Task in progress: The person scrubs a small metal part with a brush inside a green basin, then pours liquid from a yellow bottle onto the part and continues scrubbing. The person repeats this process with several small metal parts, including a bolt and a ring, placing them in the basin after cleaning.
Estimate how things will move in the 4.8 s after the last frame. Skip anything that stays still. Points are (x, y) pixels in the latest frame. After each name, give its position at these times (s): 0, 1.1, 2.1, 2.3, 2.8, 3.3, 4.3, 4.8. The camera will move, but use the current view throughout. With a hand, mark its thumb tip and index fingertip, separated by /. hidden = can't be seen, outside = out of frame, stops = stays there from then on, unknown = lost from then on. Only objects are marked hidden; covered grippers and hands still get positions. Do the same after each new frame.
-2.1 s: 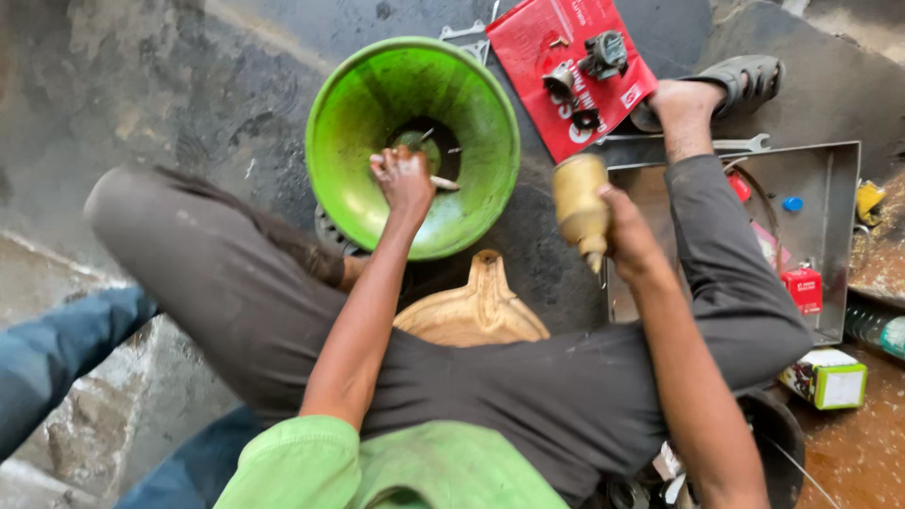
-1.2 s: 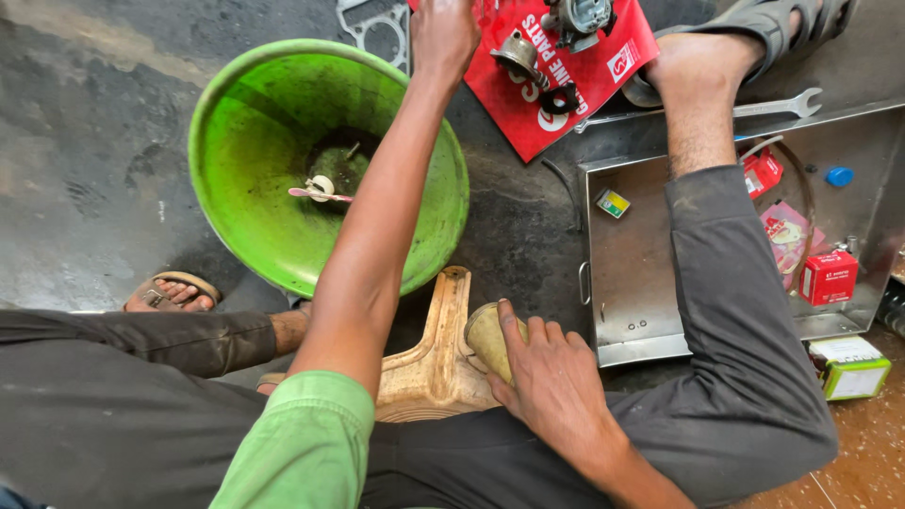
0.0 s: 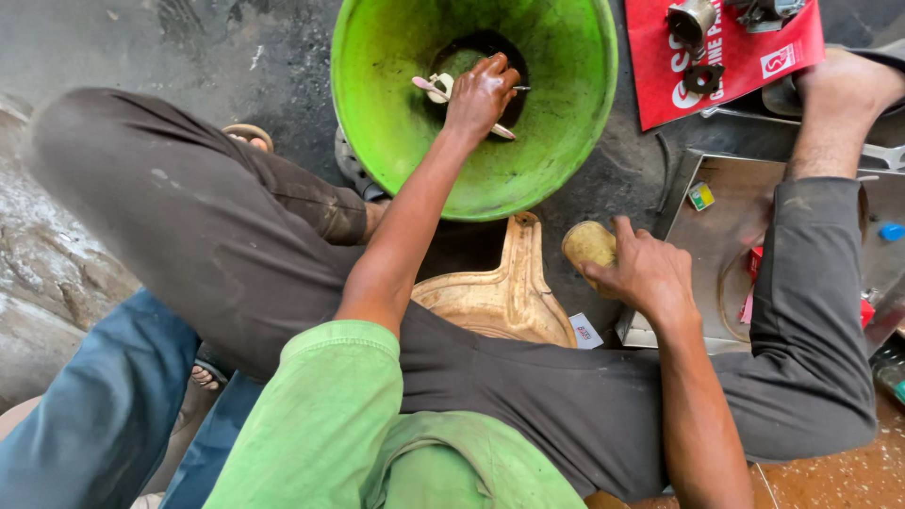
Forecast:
yellow squeeze bottle: (590, 249) (670, 338) (626, 352) (648, 363) (741, 385) (739, 376) (725, 410) (743, 377)
small metal carburetor jet: (492, 84) (544, 215) (518, 219) (537, 217) (582, 210) (579, 212) (579, 240) (606, 210)
left hand: (513, 93)/(508, 81) (556, 236)/(548, 242) (526, 231)/(532, 235) (533, 225)/(546, 217) (569, 218)/(570, 207) (570, 217)/(579, 206) (579, 268)/(580, 242) (622, 196)/(626, 182)
right hand: (584, 266)/(618, 222) (618, 353)/(699, 309) (560, 371)/(650, 322) (582, 376)/(682, 330) (655, 381)/(768, 369) (659, 374)/(775, 357) (642, 405)/(761, 392) (668, 378)/(786, 346)

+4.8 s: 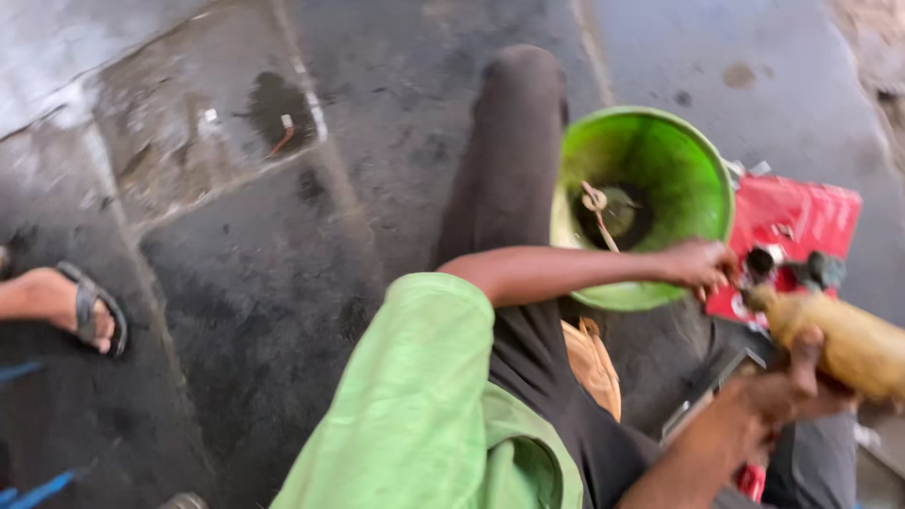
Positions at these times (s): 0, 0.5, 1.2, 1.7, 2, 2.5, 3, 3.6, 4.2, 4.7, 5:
yellow squeeze bottle: (841, 344) (824, 334) (833, 331) (835, 334) (836, 337) (842, 338) (838, 339) (827, 342) stops
left hand: (726, 285)/(728, 281) (723, 296)/(718, 286) (719, 296)/(743, 304) (731, 300)/(730, 298) (731, 296)/(739, 296) (736, 289)/(741, 287) (728, 297)/(733, 288) (722, 303)/(721, 292) (730, 290)/(731, 291) (725, 298)/(720, 291) (719, 301)/(712, 288)
right hand: (800, 327)/(865, 339) (832, 338)/(850, 324) (843, 339)/(838, 307) (845, 342)/(838, 310) (844, 343)/(838, 312) (840, 341)/(838, 307) (835, 343)/(832, 310) (830, 347)/(830, 320) (824, 342)/(834, 322) stops

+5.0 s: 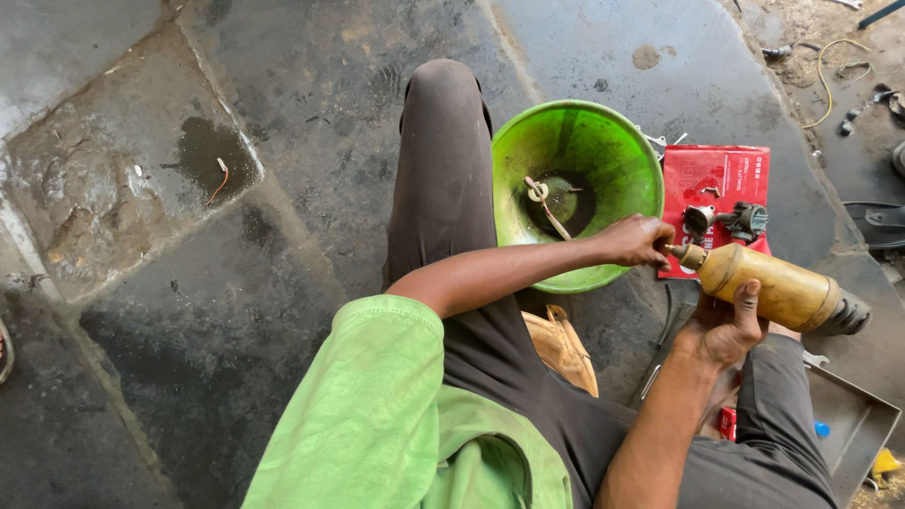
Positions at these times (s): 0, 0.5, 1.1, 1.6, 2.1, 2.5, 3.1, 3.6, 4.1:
yellow squeeze bottle: (765, 286) (775, 293) (825, 284) (825, 290) (823, 290) (824, 291) (698, 292) (602, 319) (611, 325)
left hand: (668, 265)/(660, 254) (669, 263)/(669, 257) (663, 263)/(661, 242) (664, 264)/(659, 243) (664, 265)/(659, 243) (665, 265)/(660, 244) (617, 232)/(617, 233) (632, 244)/(634, 241) (663, 249)/(655, 240)
right hand: (755, 286)/(767, 272) (748, 284)/(784, 279) (736, 276)/(794, 276) (738, 279)/(803, 283) (738, 281)/(802, 286) (740, 280)/(801, 285) (715, 295)/(686, 280) (595, 310)/(637, 311) (623, 281)/(626, 282)

